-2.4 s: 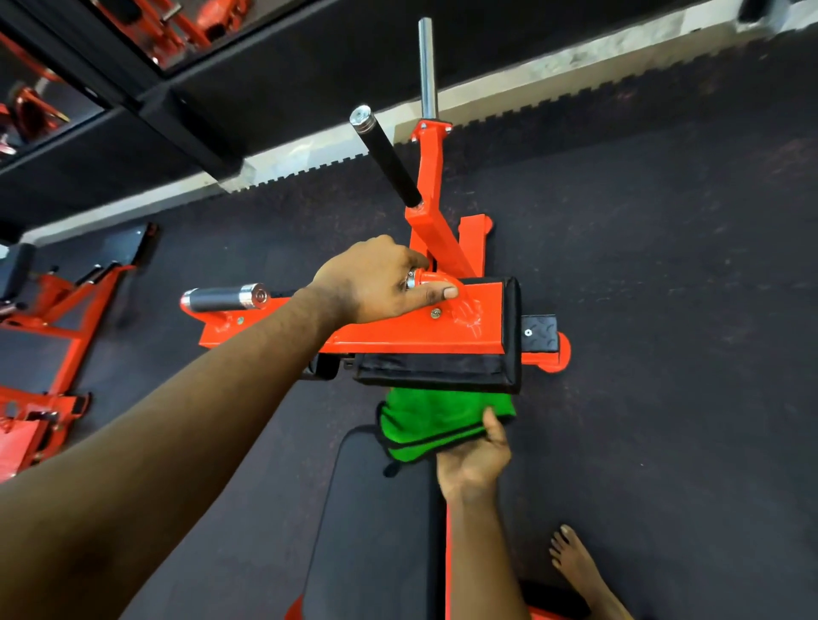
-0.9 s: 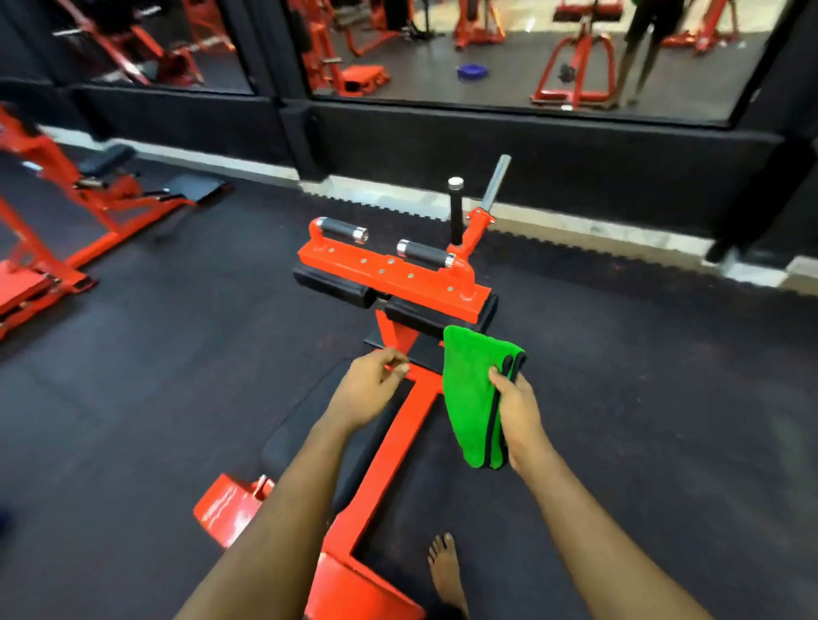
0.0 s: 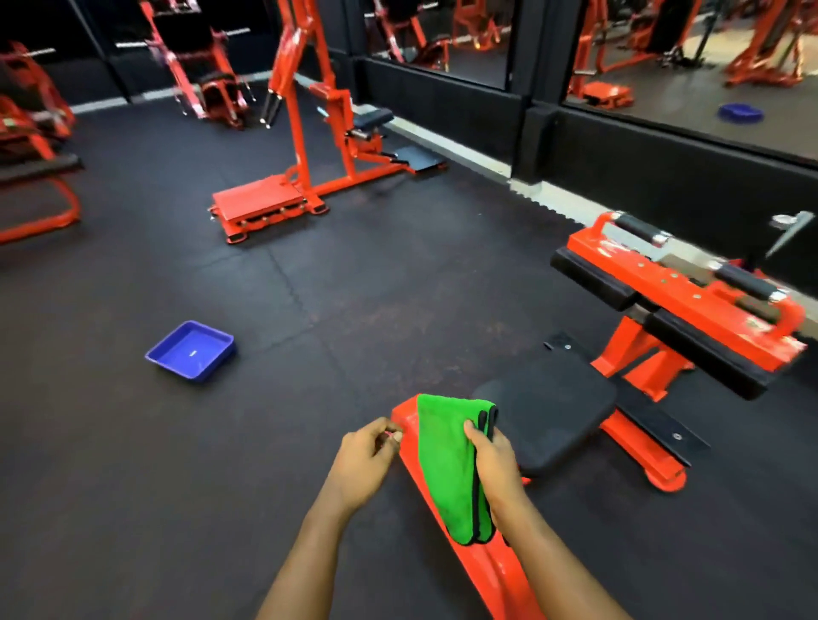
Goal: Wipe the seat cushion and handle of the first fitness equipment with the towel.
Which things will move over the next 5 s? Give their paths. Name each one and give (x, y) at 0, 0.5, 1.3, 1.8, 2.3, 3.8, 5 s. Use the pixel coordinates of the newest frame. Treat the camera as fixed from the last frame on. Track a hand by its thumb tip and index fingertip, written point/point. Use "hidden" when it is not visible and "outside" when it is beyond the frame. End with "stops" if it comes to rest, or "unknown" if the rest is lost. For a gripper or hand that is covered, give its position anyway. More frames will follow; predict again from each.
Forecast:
green towel with black trim: (454, 463) (340, 384) (369, 250) (458, 244) (553, 258) (606, 282) (556, 267)
left hand: (398, 436)/(403, 441) (277, 357)/(280, 362) (336, 208)/(338, 213) (447, 186)/(447, 189) (577, 188)/(585, 193) (656, 245)/(666, 246) (661, 242)/(674, 250)
right hand: (461, 425)/(456, 423) (352, 353)/(348, 355) (385, 230)/(384, 234) (477, 233)/(478, 237) (569, 249)/(569, 266) (617, 280)/(630, 294) (572, 271)/(576, 274)

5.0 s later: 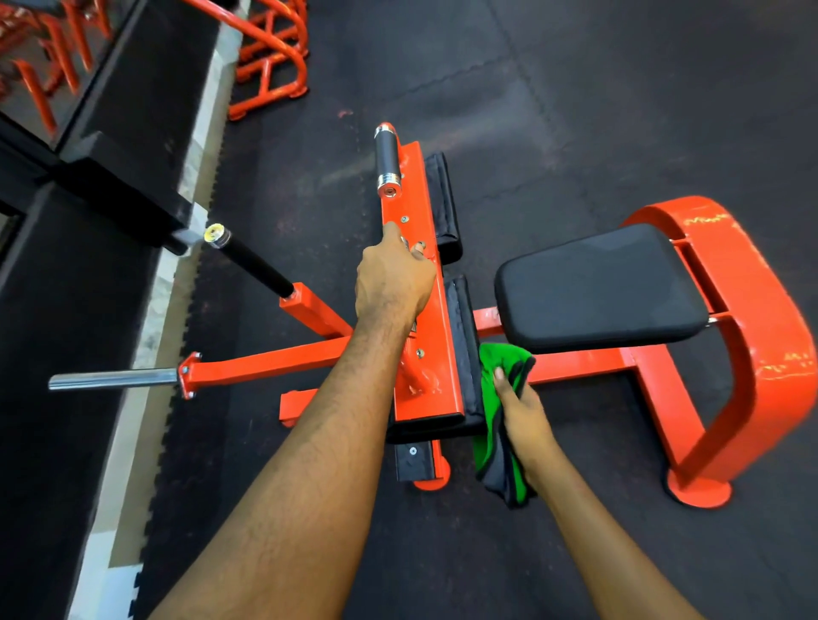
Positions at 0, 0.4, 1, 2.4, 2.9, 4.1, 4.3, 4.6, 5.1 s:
green towel with black trim: (498, 415) (478, 302) (487, 356) (493, 395) (483, 475) (337, 404) (379, 391) (374, 403) (378, 397)
left hand: (406, 251)/(400, 239) (409, 253)/(403, 242) (407, 254)/(398, 240) (410, 253)/(398, 242) (407, 240)/(395, 242) (342, 368)/(336, 365) (370, 368)/(372, 359) (379, 382)/(383, 367) (391, 375)/(359, 346)
right hand: (491, 376)/(477, 379) (472, 275)/(469, 280) (477, 324)/(473, 321) (489, 354)/(483, 368) (485, 445)/(490, 423) (376, 251)/(397, 265) (377, 249)/(393, 269) (378, 248)/(396, 269) (363, 247)/(397, 266)

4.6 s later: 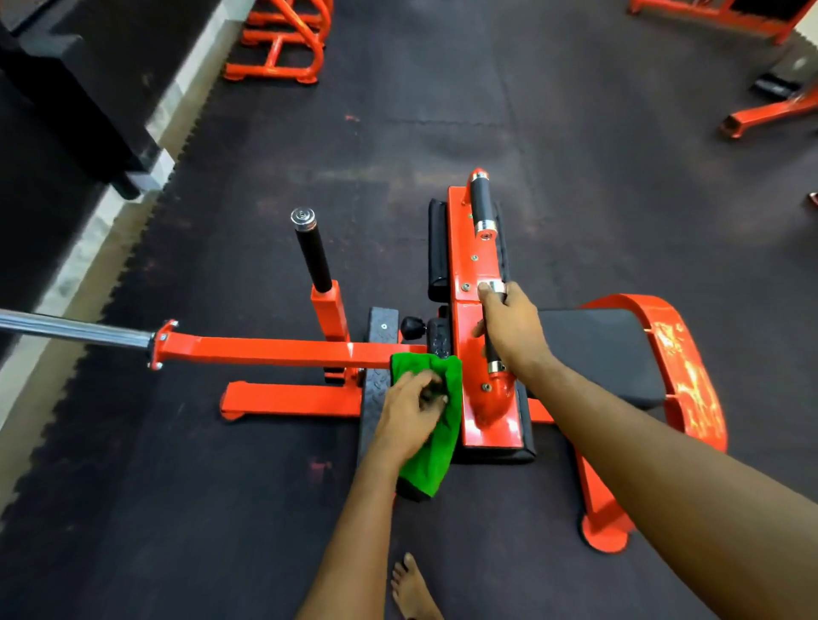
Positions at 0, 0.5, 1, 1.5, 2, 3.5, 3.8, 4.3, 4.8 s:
green towel with black trim: (428, 419) (437, 414) (432, 343) (434, 419) (435, 349) (425, 391) (430, 360) (434, 397) (430, 393)
left hand: (436, 400)/(442, 387) (453, 397)/(425, 363) (447, 329)/(433, 304) (448, 393)/(432, 360) (451, 342)/(427, 313) (425, 365)/(422, 360) (435, 352)/(423, 321) (434, 396)/(437, 354) (422, 408)/(434, 364)

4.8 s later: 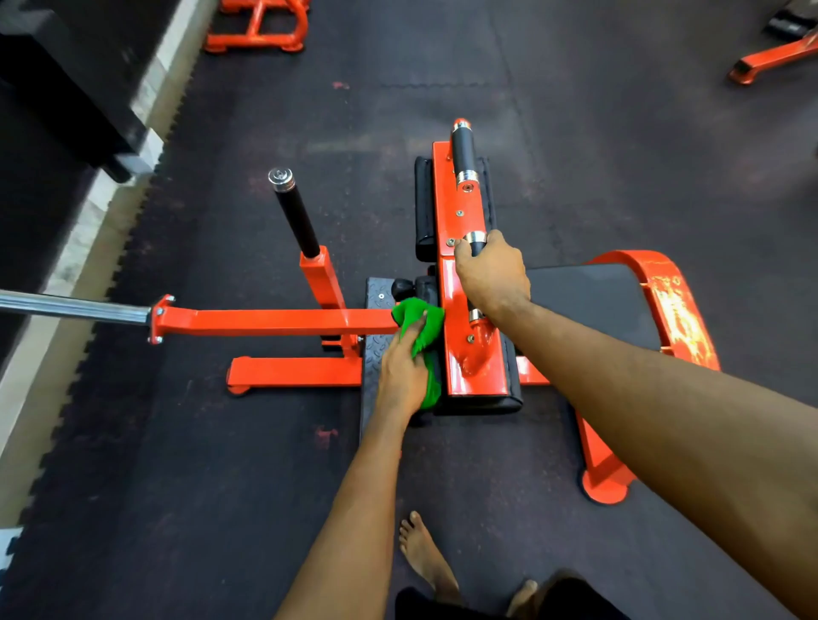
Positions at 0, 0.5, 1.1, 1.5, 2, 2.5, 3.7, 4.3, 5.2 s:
green towel with black trim: (419, 348) (371, 379) (417, 300) (419, 381) (420, 385) (413, 455) (459, 434) (460, 430) (488, 420)
left hand: (412, 362)/(422, 319) (399, 362)/(380, 342) (419, 290)/(409, 273) (423, 371)/(410, 349) (444, 400)/(425, 377) (409, 434)/(412, 422) (498, 331)/(482, 320) (499, 325)/(489, 320) (512, 333)/(500, 327)
right hand: (464, 238)/(477, 253) (461, 236)/(476, 252) (465, 238)/(482, 252) (468, 238)/(484, 251) (469, 239)/(485, 249) (493, 348)/(501, 341) (419, 419)/(469, 412) (425, 400)/(469, 406) (513, 409)/(514, 401)

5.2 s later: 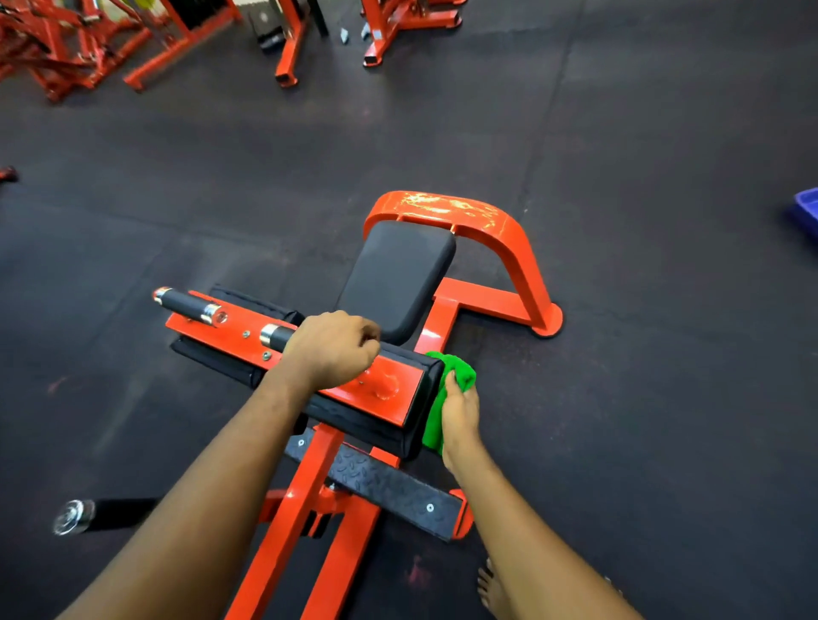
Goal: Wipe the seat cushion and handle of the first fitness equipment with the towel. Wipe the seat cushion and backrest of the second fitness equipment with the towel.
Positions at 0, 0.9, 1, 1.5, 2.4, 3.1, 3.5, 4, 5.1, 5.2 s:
green towel with black trim: (445, 396) (439, 378) (421, 358) (381, 355) (372, 339) (373, 344) (409, 347) (435, 277) outside outside
left hand: (369, 342)/(360, 349) (365, 313)/(336, 320) (365, 309)/(336, 321) (335, 323)/(333, 326) (331, 326)/(331, 327) (334, 319)/(329, 328) (333, 319)/(326, 327) (343, 304)/(340, 301) outside outside
right hand: (442, 369)/(437, 365) (410, 351)/(403, 367) (401, 352)/(398, 366) (367, 362)/(365, 376) (352, 330)/(352, 349) (366, 358)/(368, 369) (388, 332)/(384, 350) (422, 257)/(410, 262) outside outside

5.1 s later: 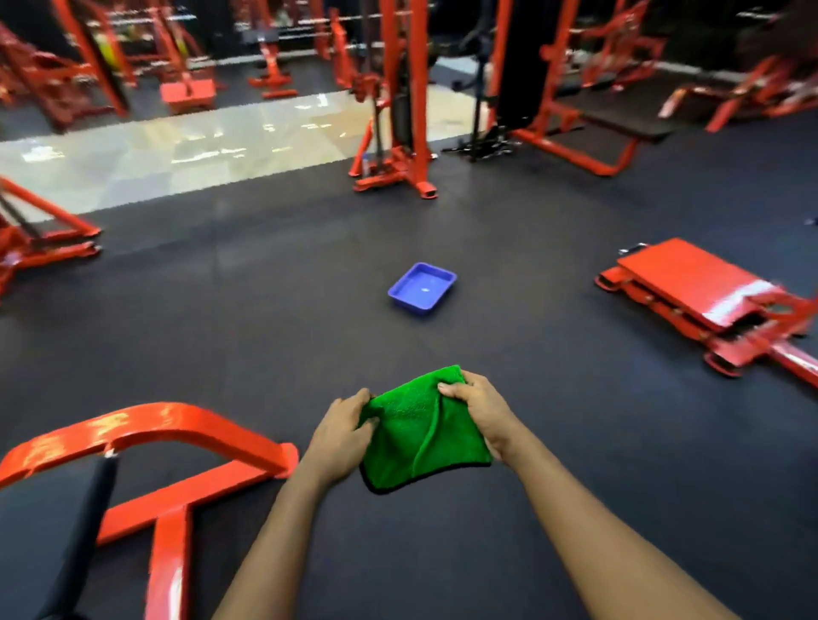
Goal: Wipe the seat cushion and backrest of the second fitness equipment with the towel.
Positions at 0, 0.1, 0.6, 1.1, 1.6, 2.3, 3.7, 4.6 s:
green towel with black trim: (419, 431) (511, 434) (791, 469) outside outside outside outside outside
left hand: (385, 420)/(382, 419) (458, 417)/(464, 417) (738, 423)/(741, 418) outside outside outside outside outside
right hand: (452, 395)/(440, 390) (533, 399)/(522, 392) outside outside outside outside outside outside

